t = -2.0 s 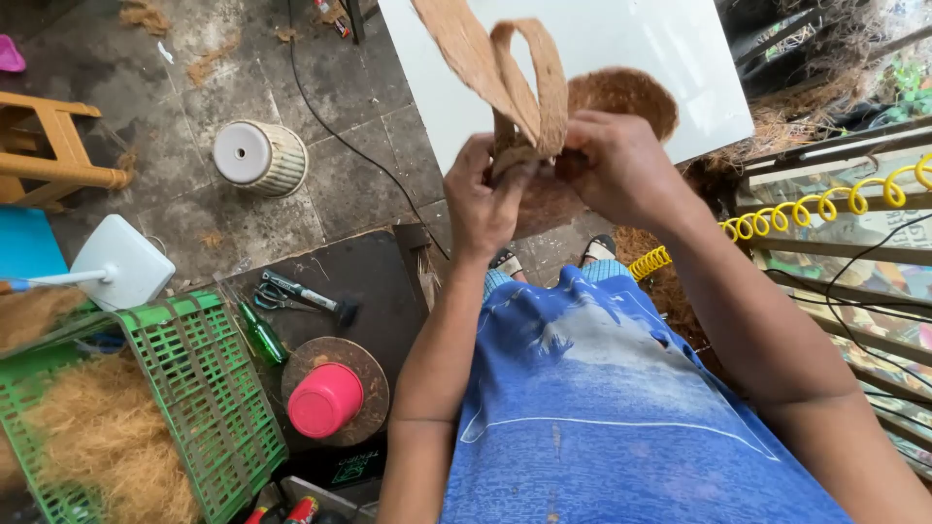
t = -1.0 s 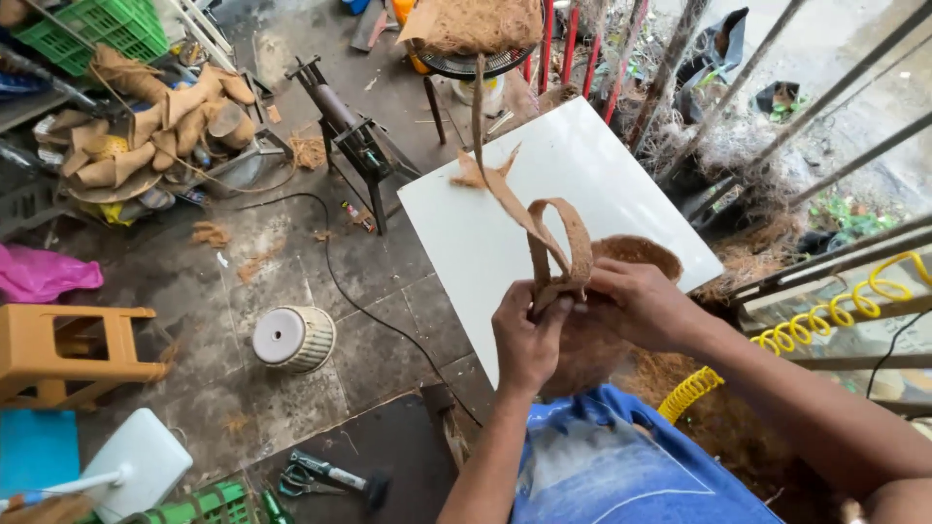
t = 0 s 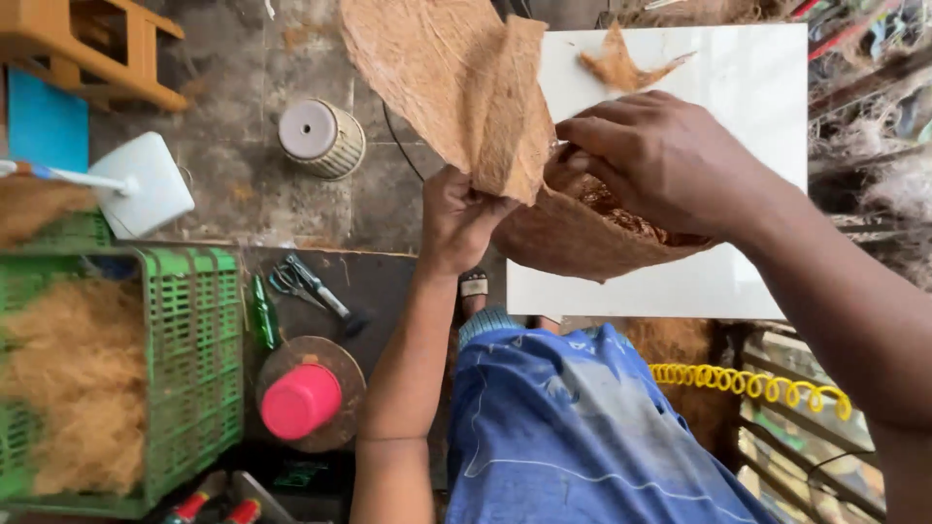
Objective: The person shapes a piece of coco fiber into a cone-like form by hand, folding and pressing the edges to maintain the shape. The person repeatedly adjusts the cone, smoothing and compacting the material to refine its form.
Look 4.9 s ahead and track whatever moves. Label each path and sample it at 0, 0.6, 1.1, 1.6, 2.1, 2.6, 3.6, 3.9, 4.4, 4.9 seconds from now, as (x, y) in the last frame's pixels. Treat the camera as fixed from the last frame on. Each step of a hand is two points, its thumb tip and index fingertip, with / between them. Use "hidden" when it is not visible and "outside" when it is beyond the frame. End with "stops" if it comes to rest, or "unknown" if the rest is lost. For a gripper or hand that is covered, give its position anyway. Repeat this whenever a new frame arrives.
brown coco fiber pouch with flap: (597, 230) (533, 205) (509, 225) (495, 202) (481, 195) (490, 210) (481, 216) (489, 178) (484, 176) (480, 151)
left hand: (525, 193)/(517, 167) (476, 149)/(483, 132) (441, 127)/(444, 61) (441, 113)/(440, 97) (434, 112)/(436, 43) (453, 120)/(446, 40) (446, 124)/(434, 64) (434, 98)/(434, 84) (460, 98)/(462, 76) (441, 91)/(438, 76)
right hand: (571, 160)/(572, 148) (515, 121)/(513, 128) (495, 144)/(487, 132) (482, 93)/(507, 60) (486, 112)/outside (464, 111)/(442, 45) (477, 128)/(550, 120) (539, 43)/(559, 17) (481, 115)/(489, 118) (503, 104)/(513, 103)

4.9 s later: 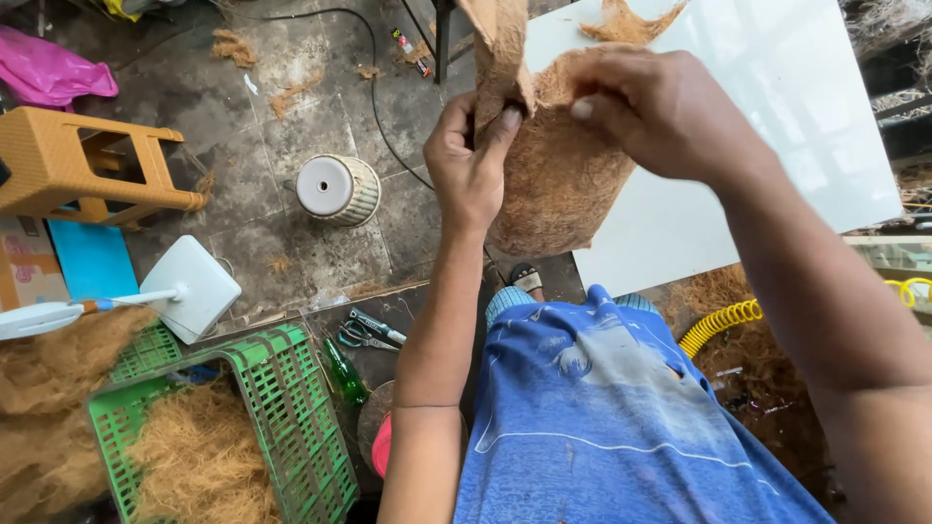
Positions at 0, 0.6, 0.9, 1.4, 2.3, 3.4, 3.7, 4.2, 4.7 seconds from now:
brown coco fiber pouch with flap: (565, 160) (568, 144) (565, 138) (562, 143) (575, 161) (538, 174) (589, 185) (642, 233) (680, 198)
left hand: (512, 115)/(501, 101) (508, 115)/(493, 105) (512, 112)/(497, 103) (500, 118)/(487, 112) (488, 140)/(479, 135) (444, 92)/(438, 54) (469, 74)/(431, 18) (629, 194)/(619, 197) (714, 276)/(611, 179)
right hand: (578, 106)/(587, 102) (562, 101)/(572, 107) (558, 103)/(544, 96) (559, 104)/(561, 96) (607, 67)/(576, 27) (654, 172)/(617, 140) (629, 186)/(629, 179) (660, 203)/(665, 202) (689, 131)/(731, 165)

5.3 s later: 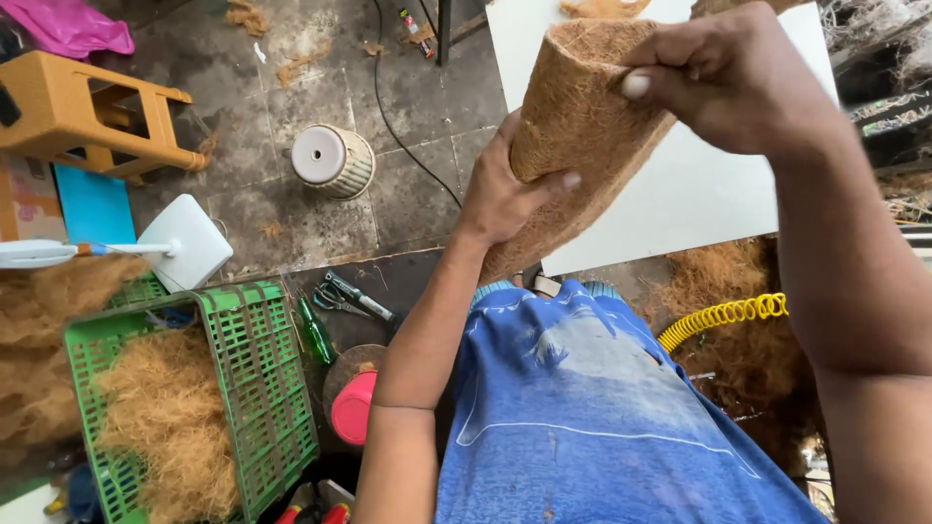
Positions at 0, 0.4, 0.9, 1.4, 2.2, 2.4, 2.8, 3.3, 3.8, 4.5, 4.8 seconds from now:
brown coco fiber pouch with flap: (582, 143) (583, 143) (552, 57) outside outside outside outside outside outside outside outside
left hand: (579, 183)/(551, 113) (567, 168)/(560, 113) (510, 88)/(518, 40) outside (472, 10)/outside (477, 26)/outside (474, 15)/outside outside outside outside outside
right hand: (627, 77)/(623, 71) (632, 79)/(632, 53) outside outside outside outside outside outside outside outside outside

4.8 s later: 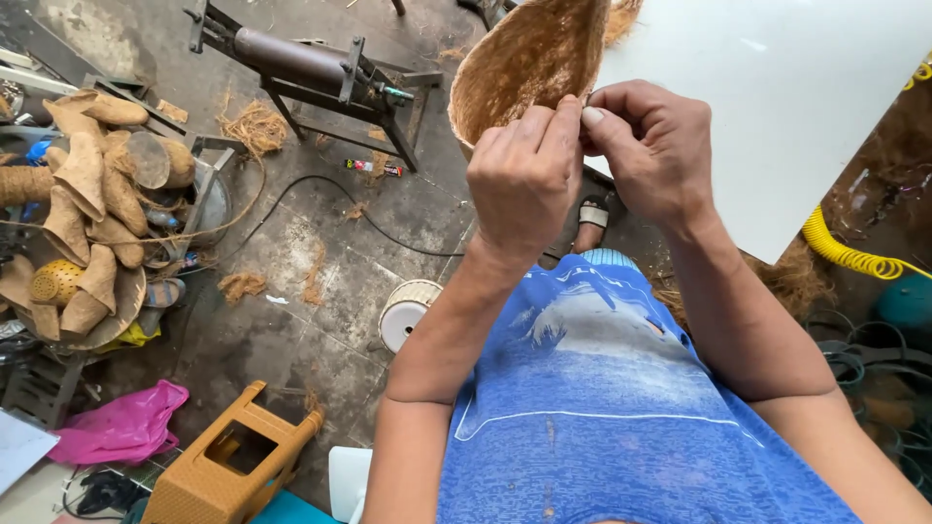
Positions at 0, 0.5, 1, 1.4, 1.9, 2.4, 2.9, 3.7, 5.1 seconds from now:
brown coco fiber pouch with flap: (532, 90) (540, 94) (545, 96) (557, 96) (565, 101) (598, 104) (596, 107) (593, 93) (552, 88)
left hand: (574, 114)/(571, 96) (579, 120)/(580, 102) (581, 126)/(586, 104) (583, 126)/(590, 105) (587, 125)/(591, 111) (591, 126)/(600, 116) (591, 122)/(599, 115) (581, 107)/(590, 103) (581, 111)/(579, 124)
right hand: (587, 109)/(581, 115) (602, 112)/(589, 127) (601, 111)/(593, 124) (608, 116)/(596, 129) (607, 119)/(602, 137) (614, 127)/(610, 137) (619, 118)/(612, 128) (610, 115)/(607, 116) (609, 124)/(605, 125)

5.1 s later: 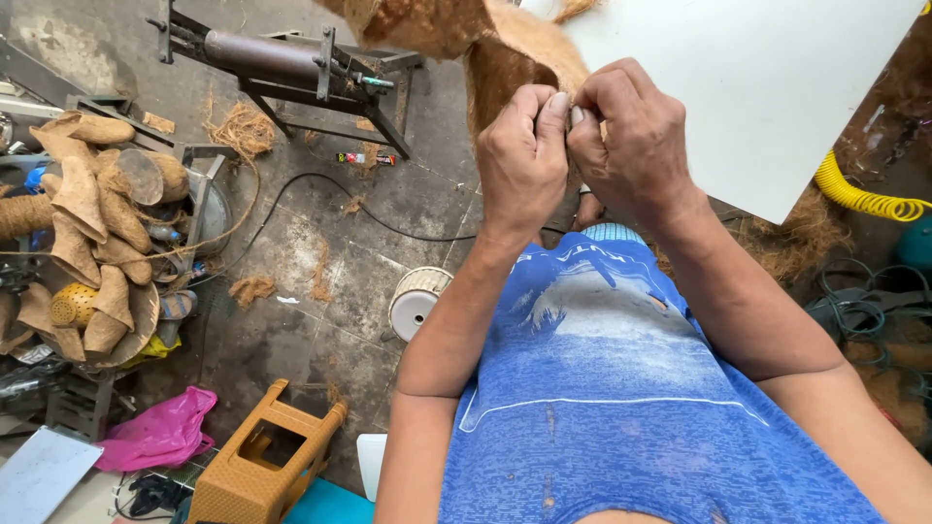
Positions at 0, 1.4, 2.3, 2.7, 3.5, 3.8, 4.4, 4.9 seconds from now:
brown coco fiber pouch with flap: (527, 76) (523, 119) (624, 145) (601, 88) (601, 102) (595, 107) (602, 110) (593, 108)
left hand: (559, 99)/(560, 111) (475, 91)/(477, 104) (609, 115)/(593, 123) (532, 121)/(460, 10) (574, 130)/(538, 35) (563, 132)/(533, 44) stops
right hand: (592, 107)/(587, 109) (814, 64)/(809, 63) (635, 123)/(609, 44) (650, 65)/(646, 50) (669, 25)/(676, 16) (658, 51)/(681, 1) (674, 39)/(708, 1) (660, 49)/(680, 6)

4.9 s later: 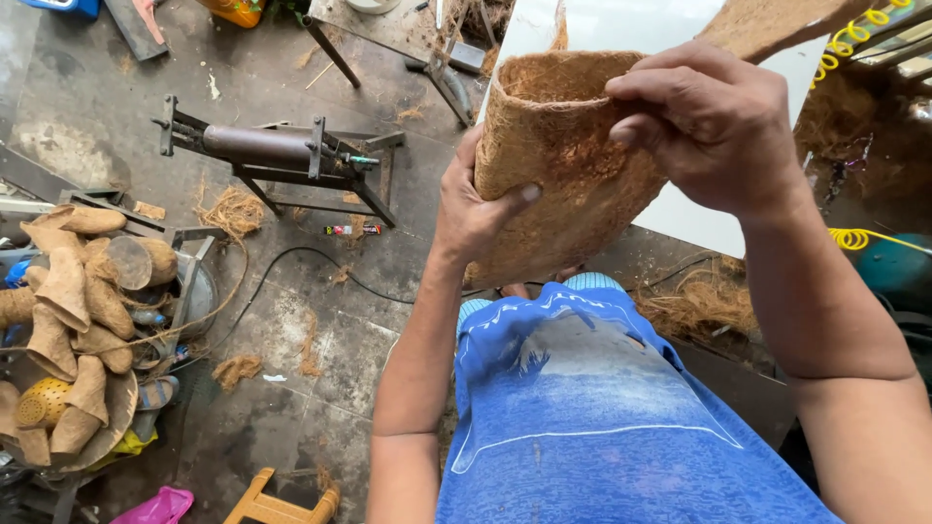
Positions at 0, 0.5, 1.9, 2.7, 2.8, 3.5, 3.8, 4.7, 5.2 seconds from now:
brown coco fiber pouch with flap: (561, 167) (567, 161) (561, 122) (550, 92) (543, 93) (654, 65) (738, 36) outside (613, 4)
left hand: (537, 192)/(506, 123) (552, 198)/(510, 117) (578, 181)/(500, 109) (581, 154)/(492, 103) (580, 148)/(493, 101) (547, 69)/(535, 56) (650, 0)/(619, 21) outside outside
right hand: (607, 118)/(617, 87) (593, 119)/(603, 111) (584, 129)/(586, 109) (560, 118)/(576, 102) (552, 112)/(580, 112) (796, 19)/(768, 5) outside outside outside/(755, 5)

